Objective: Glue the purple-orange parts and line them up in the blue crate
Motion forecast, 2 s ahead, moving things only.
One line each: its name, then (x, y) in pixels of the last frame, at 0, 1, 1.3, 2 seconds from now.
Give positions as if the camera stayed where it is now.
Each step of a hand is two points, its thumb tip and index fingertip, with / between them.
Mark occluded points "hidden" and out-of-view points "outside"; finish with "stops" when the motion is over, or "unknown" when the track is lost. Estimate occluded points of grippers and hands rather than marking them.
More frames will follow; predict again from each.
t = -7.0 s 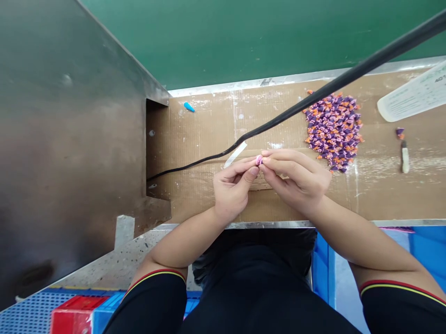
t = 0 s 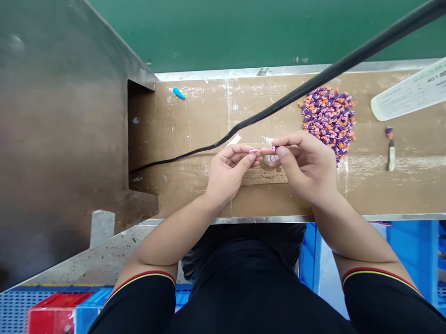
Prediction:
purple-orange part: (275, 148) (259, 155) stops
left hand: (263, 153)/(257, 152) (255, 155)/(252, 152) (256, 158)/(252, 154) (258, 162)/(255, 157)
right hand: (276, 149)/(270, 149) (261, 159)/(255, 157) (259, 160)/(254, 160) (258, 161)/(254, 165)

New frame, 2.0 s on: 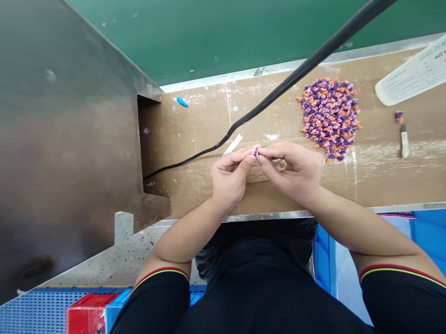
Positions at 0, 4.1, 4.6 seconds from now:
right hand: (258, 156)/(254, 161) (388, 223)/(378, 221) (331, 120)/(324, 120)

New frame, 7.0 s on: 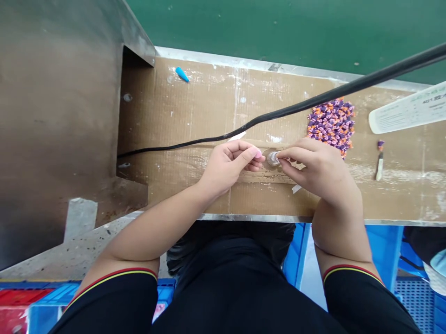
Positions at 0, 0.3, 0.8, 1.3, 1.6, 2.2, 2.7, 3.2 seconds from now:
small pink part: (258, 154) (257, 147) (258, 146) (258, 146) (259, 146) (265, 149) stops
purple-orange part: (277, 158) (281, 152) (264, 160) (267, 158) (268, 151) stops
left hand: (267, 152)/(261, 158) (264, 145)/(257, 150) (266, 149)/(261, 150) (263, 149)/(258, 147) (261, 149)/(257, 146) (266, 157)/(263, 151) (262, 157)/(264, 152) (265, 161)/(268, 152)
right hand: (280, 159)/(275, 163) (283, 156)/(279, 160) (268, 161)/(263, 166) (270, 159)/(265, 162) (268, 155)/(263, 152) (267, 154)/(261, 154) (266, 155)/(261, 159) (269, 155)/(264, 159)

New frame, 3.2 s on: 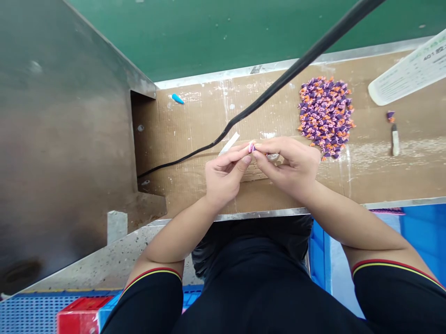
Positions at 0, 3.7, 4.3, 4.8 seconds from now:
right hand: (254, 151)/(250, 155) (394, 219)/(382, 218) (440, 79)/(404, 73) (300, 103)/(295, 100)

